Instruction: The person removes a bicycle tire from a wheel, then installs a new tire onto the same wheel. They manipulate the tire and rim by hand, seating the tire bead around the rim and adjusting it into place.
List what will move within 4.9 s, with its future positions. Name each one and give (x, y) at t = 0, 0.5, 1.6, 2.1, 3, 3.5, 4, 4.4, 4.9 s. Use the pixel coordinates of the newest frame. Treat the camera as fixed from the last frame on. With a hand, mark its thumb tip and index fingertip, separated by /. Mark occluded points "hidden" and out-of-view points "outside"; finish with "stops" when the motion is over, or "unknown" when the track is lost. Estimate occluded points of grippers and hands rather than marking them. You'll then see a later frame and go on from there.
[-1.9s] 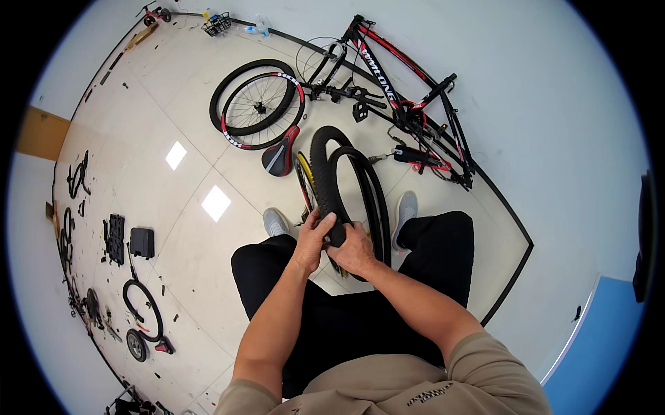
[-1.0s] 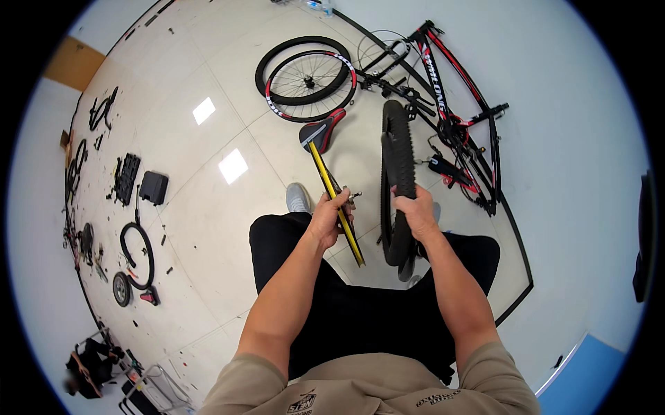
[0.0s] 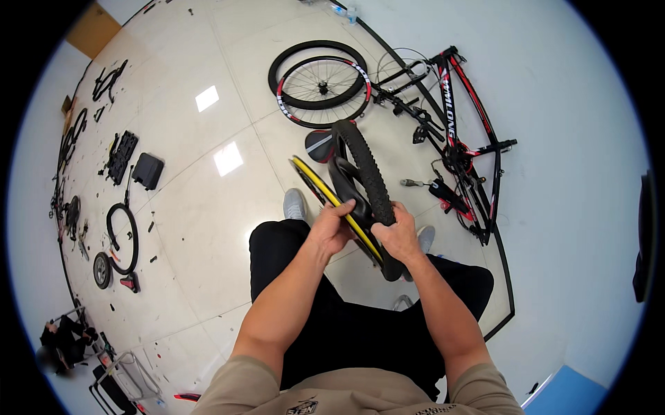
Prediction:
spoked wheel with yellow rim tape: (337, 211) (328, 179) (352, 182) (348, 189) (358, 194) (353, 194) (354, 190) (353, 193) (346, 195)
black knobby bicycle tire: (369, 199) (396, 177) (446, 148) (446, 134) (411, 156) (425, 133) (442, 132) (444, 139) (444, 139)
black inner tube: (361, 207) (360, 178) (362, 182) (358, 185) (362, 194) (357, 192) (357, 189) (355, 191) (367, 183)
left hand: (353, 200)/(352, 196) (308, 174)/(322, 174) (342, 185)/(344, 179) (347, 190)/(348, 183) (350, 191)/(354, 191) (353, 191)/(354, 192) (353, 192)/(352, 191) (350, 193)/(349, 191) (328, 179)/(335, 183)
right hand: (379, 223)/(379, 212) (424, 193)/(425, 191) (488, 139)/(493, 131) (492, 133)/(503, 127) (425, 170)/(418, 172) (470, 119)/(452, 116) (494, 125)/(480, 120) (402, 189)/(394, 189) (375, 204)/(374, 199)

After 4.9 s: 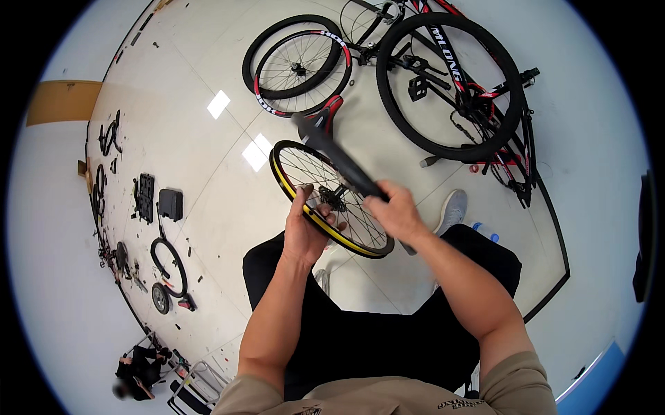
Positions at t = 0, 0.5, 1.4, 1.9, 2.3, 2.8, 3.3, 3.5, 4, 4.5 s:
spoked wheel with yellow rim tape: (331, 199) (326, 205) (324, 206) (315, 197) (318, 189) (337, 201) (343, 204) (345, 204) stops
black inner tube: (353, 178) (375, 172) (375, 178) (376, 169) (375, 165) (353, 198) (353, 201) (353, 201) (360, 197) (353, 199)
left hand: (302, 190)/(318, 187) (315, 213)/(308, 200) (314, 209)/(311, 196) (318, 214)/(308, 187) (326, 216)/(314, 184) (359, 223)/(350, 188) (369, 225)/(358, 180) (369, 224)/(357, 179) (375, 222)/(362, 176) (376, 219)/(361, 176)
right hand: (367, 201)/(368, 193) (398, 172)/(404, 161) (397, 206)/(397, 198) (395, 191)/(395, 184) (395, 186)/(393, 176) (365, 195)/(363, 196) (364, 198)/(365, 195) (362, 196)/(364, 193) (370, 190)/(374, 183) (366, 188)/(369, 183)

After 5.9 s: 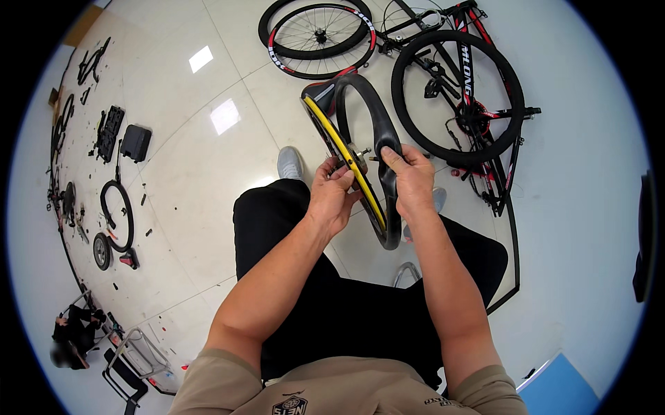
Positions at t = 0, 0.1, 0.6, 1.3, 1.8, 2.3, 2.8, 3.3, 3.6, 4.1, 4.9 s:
spoked wheel with yellow rim tape: (345, 166) (343, 166) (335, 168) (339, 167) (338, 167) (345, 167) (346, 166) (347, 166) (345, 166) (345, 168) (321, 150)
black inner tube: (369, 159) (366, 159) (366, 164) (370, 166) (369, 166) (366, 162) (364, 163) (364, 164) (362, 163) (366, 171) (354, 171)
left hand: (353, 171)/(345, 158) (352, 171)/(349, 159) (335, 163)/(339, 163) (342, 176)/(343, 162) (344, 176)/(346, 160) (341, 167)/(357, 164) (345, 166)/(360, 161) (346, 165)/(359, 162) (343, 164)/(357, 160) (349, 156)/(353, 156) (321, 152)/(328, 161)
right hand: (383, 149)/(384, 147) (382, 149)/(381, 148) (377, 157)/(375, 157) (377, 168)/(380, 158) (363, 181)/(360, 170) (359, 171)/(356, 160) (364, 177)/(358, 162) (363, 179)/(358, 163) (363, 178)/(358, 166) (385, 190)/(382, 183) (342, 191)/(348, 193)

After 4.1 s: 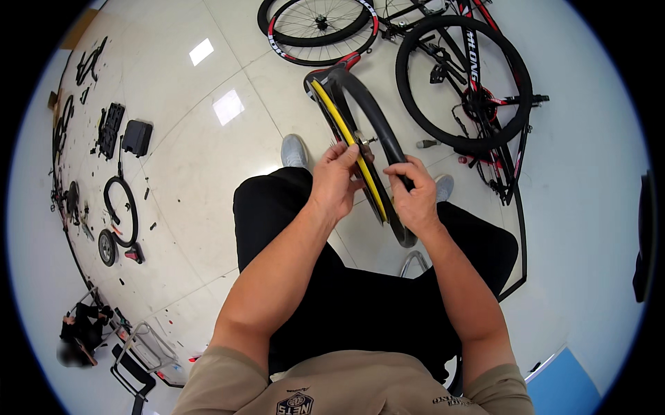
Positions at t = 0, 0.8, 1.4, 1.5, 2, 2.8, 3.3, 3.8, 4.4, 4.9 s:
spoked wheel with yellow rim tape: (350, 154) (325, 136) (335, 140) (336, 141) (339, 157) (332, 158) (334, 154) (342, 149) (343, 161) (347, 183)
black inner tube: (372, 157) (361, 157) (357, 158) (359, 157) (359, 172) (389, 175) (434, 124) (480, 83) (439, 116) (439, 116)
left hand: (354, 142)/(358, 142) (325, 138)/(333, 147) (337, 151)/(336, 139) (339, 158)/(336, 141) (349, 180)/(343, 167) (326, 155)/(322, 140) (323, 158)/(324, 148) (334, 158)/(333, 146) (347, 168)/(350, 157) (348, 175)/(353, 167)
right hand: (392, 176)/(389, 169) (347, 178)/(354, 180) (354, 185)/(351, 179) (356, 187)/(353, 179) (368, 218)/(368, 209) (391, 190)/(389, 177) (449, 93)/(466, 65) (507, 99)/(512, 92) (362, 206)/(370, 191) (385, 203)/(386, 193)

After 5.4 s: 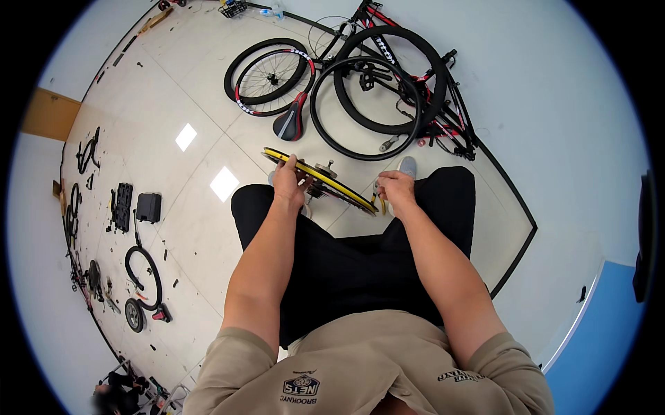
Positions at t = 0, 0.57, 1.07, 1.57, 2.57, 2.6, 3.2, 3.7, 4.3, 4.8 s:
spoked wheel with yellow rim tape: (320, 181) (310, 171) (307, 168) (304, 166) (305, 166) (305, 166) (304, 166) (294, 170) stops
left hand: (297, 158)/(294, 156) (274, 146)/(259, 145) (268, 140)/(260, 140) (264, 141)/(260, 140) (268, 143)/(256, 145) (268, 143)/(256, 145) (276, 144)/(259, 146) (328, 174)/(322, 169) (321, 175)/(316, 166) (320, 172)/(311, 164)
right hand: (380, 179)/(378, 176) (368, 199)/(366, 199) (366, 200)/(361, 196) (361, 194)/(356, 188) (355, 190)/(351, 180) (355, 190)/(351, 181) (353, 188)/(350, 181) (340, 192)/(336, 182) (335, 195)/(332, 184) (342, 196)/(339, 184)

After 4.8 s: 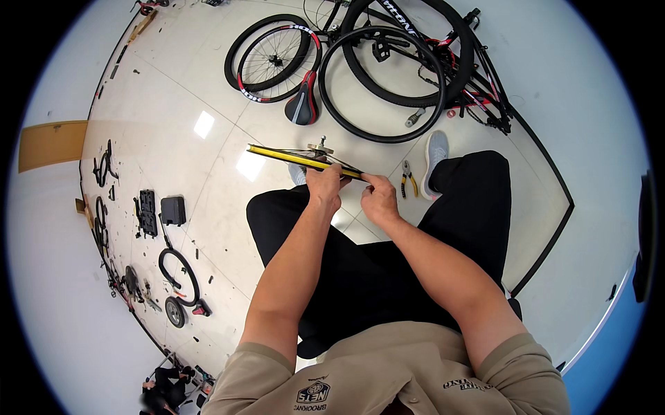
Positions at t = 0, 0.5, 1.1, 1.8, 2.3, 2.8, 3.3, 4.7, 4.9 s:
left hand: (340, 166)/(329, 156) (338, 167)/(331, 158) (340, 172)/(325, 156) (345, 172)/(336, 158) (343, 171)/(338, 158) (354, 171)/(348, 161) (339, 170)/(336, 164) (336, 172)/(333, 160) (345, 171)/(345, 162)
right hand: (368, 188)/(363, 175) (365, 189)/(357, 172) (363, 191)/(356, 177) (359, 183)/(354, 177) (355, 178)/(354, 174) (361, 178)/(361, 176) (368, 181)/(367, 177) (347, 180)/(349, 182) (355, 181)/(357, 182)

